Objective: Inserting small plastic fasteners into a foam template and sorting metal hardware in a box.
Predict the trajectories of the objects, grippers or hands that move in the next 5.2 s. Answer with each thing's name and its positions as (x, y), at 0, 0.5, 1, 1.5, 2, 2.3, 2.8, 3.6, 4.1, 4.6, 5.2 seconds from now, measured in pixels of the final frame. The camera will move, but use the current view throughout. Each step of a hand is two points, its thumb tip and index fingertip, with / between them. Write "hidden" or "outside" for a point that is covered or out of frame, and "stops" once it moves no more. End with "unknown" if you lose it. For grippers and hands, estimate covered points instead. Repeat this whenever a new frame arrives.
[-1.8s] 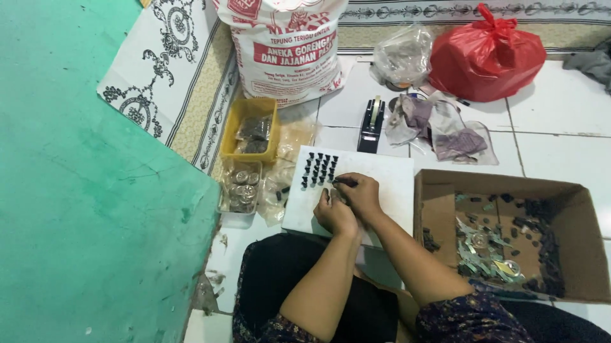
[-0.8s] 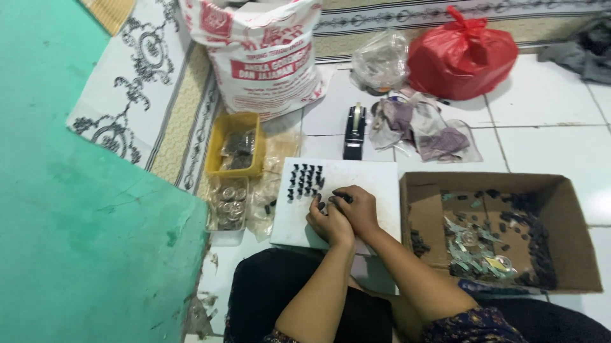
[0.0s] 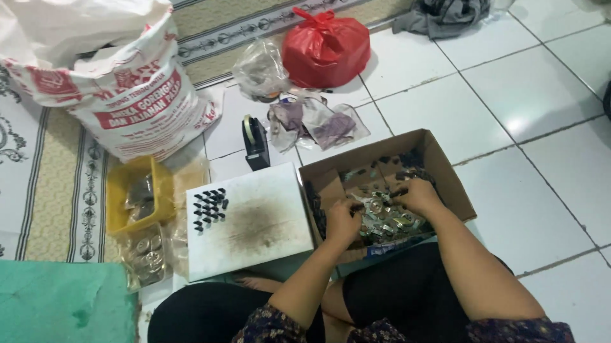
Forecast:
small black plastic fastener: hidden hidden hidden (378, 191) (355, 196) (353, 199) (350, 206) (310, 204) (298, 198) (297, 198) (293, 199)
left hand: (358, 211)/(360, 205) (356, 210)/(358, 209) (375, 206)/(372, 204) (382, 201)/(372, 190) (360, 200)/(353, 195) (359, 203)/(351, 199) (358, 206)/(351, 202) (326, 207)/(320, 195) (315, 205)/(310, 196) stops
right hand: (393, 202)/(395, 196) (402, 208)/(405, 206) (391, 207)/(387, 201) (381, 195)/(380, 190) (391, 212)/(391, 215) (382, 213)/(382, 214) (377, 209)/(377, 213) (381, 178)/(383, 173) (320, 193)/(321, 187) (320, 194)/(318, 189) (316, 197)/(312, 190)

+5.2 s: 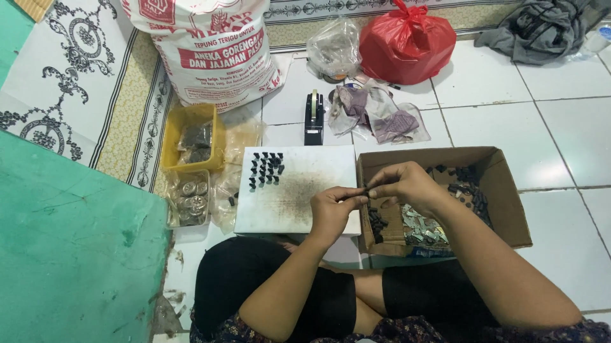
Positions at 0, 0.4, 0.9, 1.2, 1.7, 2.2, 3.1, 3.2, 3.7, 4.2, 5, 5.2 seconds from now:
small black plastic fastener: (367, 192) (357, 192) (314, 172) (298, 161) (287, 157) (292, 157) stops
left hand: (364, 201)/(360, 191) (359, 201)/(355, 191) (319, 180)/(315, 170) (314, 184)/(302, 168) (310, 181)/(297, 170) (314, 183)/(305, 173) (393, 216)/(396, 216) (393, 216)/(392, 211) (395, 211)/(394, 213) (411, 197)/(403, 196) (411, 206)/(410, 198) (414, 213)/(412, 204)
right hand: (372, 195)/(369, 188) (363, 195)/(361, 190) (325, 180)/(326, 170) (307, 170)/(308, 162) (299, 164)/(296, 156) (310, 167)/(309, 155) (452, 224)/(455, 223) (446, 226)/(450, 222) (463, 212)/(460, 213) (419, 212)/(418, 203) (420, 204)/(419, 199) (423, 209)/(421, 203)

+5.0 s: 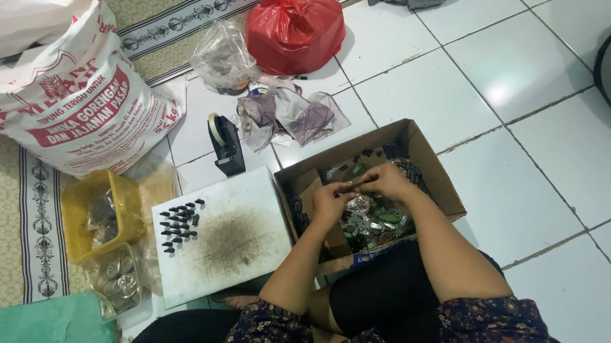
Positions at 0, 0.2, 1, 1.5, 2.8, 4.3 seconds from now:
small black plastic fastener: (351, 187) (354, 192) (336, 191) (337, 192) (332, 201) (330, 195)
left hand: (353, 196)/(350, 187) (356, 203)/(352, 194) (348, 195)/(340, 188) (344, 195)/(337, 190) (347, 202)/(340, 190) (329, 203)/(327, 196)
right hand: (361, 191)/(359, 185) (364, 195)/(363, 188) (382, 201)/(382, 189) (389, 195)/(389, 196) (377, 206)/(375, 203) (339, 198)/(337, 191)

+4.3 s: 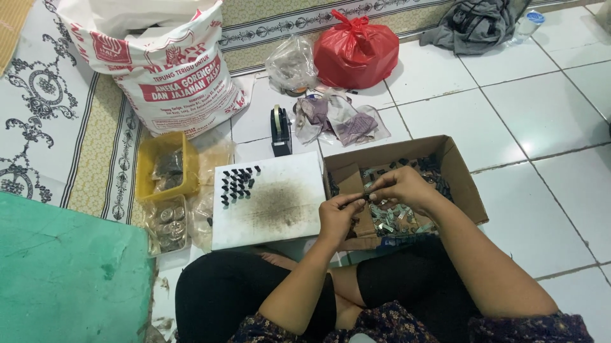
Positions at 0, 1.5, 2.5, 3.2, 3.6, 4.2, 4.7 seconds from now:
small black plastic fastener: (367, 193) (256, 185) (260, 172) stops
left hand: (362, 203)/(360, 196) (277, 198)/(269, 190) (305, 197)/(304, 188) (388, 217)/(392, 212) (393, 223)/(398, 218) (387, 202)/(387, 190) (381, 204)/(378, 197)
right hand: (373, 199)/(371, 193) (266, 189)/(266, 183) (318, 180)/(315, 175) (431, 197)/(429, 190) (423, 189)/(417, 182) (390, 207)/(389, 200) (410, 205)/(412, 203)

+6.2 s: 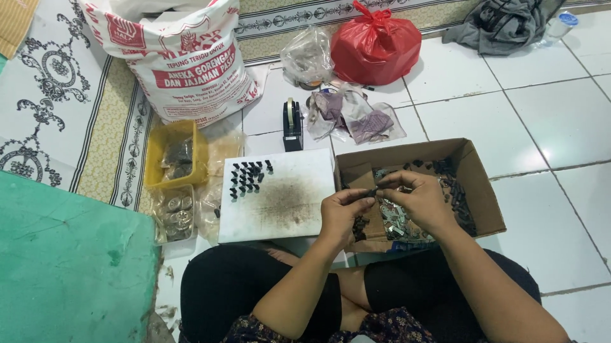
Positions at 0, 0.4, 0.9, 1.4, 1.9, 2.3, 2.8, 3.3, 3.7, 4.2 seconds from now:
small black plastic fastener: (373, 192) (374, 194) (375, 199) (370, 200) (286, 188) (276, 184) (276, 182) (272, 174) stops
left hand: (375, 201)/(367, 192) (373, 202)/(368, 194) (374, 208)/(370, 199) (368, 207)/(364, 200) (286, 193)/(285, 187) (284, 195)/(282, 188) (284, 194)/(281, 186) (317, 191)/(315, 183) (394, 210)/(395, 204) (391, 209)/(397, 194)
right hand: (380, 196)/(381, 184) (383, 196)/(382, 186) (384, 205)/(379, 193) (376, 204)/(375, 197) (289, 191)/(292, 181) (283, 187)/(282, 181) (284, 183)/(283, 177) (338, 181)/(336, 171) (415, 204)/(420, 198) (452, 194)/(450, 189)

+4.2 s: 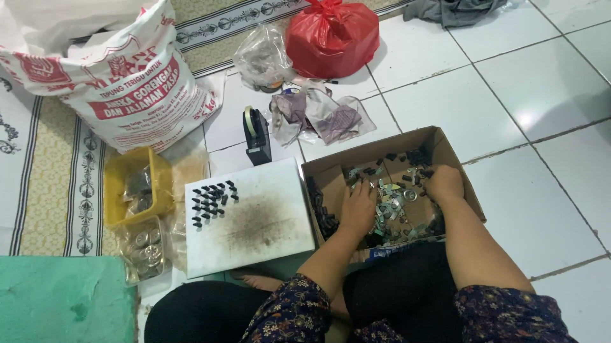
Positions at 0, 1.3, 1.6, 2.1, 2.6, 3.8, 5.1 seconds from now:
small black plastic fastener: hidden (365, 186) (365, 192) (358, 195) (356, 196) (356, 196) (352, 203)
left hand: (369, 206)/(373, 189) (371, 186)/(366, 184) (378, 195)/(369, 190) (371, 195)/(363, 191) (368, 198)/(362, 194) (367, 199)/(361, 193) (352, 214)/(347, 205)
right hand: (431, 179)/(429, 173) (392, 189)/(393, 181) (400, 189)/(398, 182) (398, 189)/(397, 185) (396, 199)/(393, 196) (379, 210)/(378, 204) (360, 206)/(360, 200)

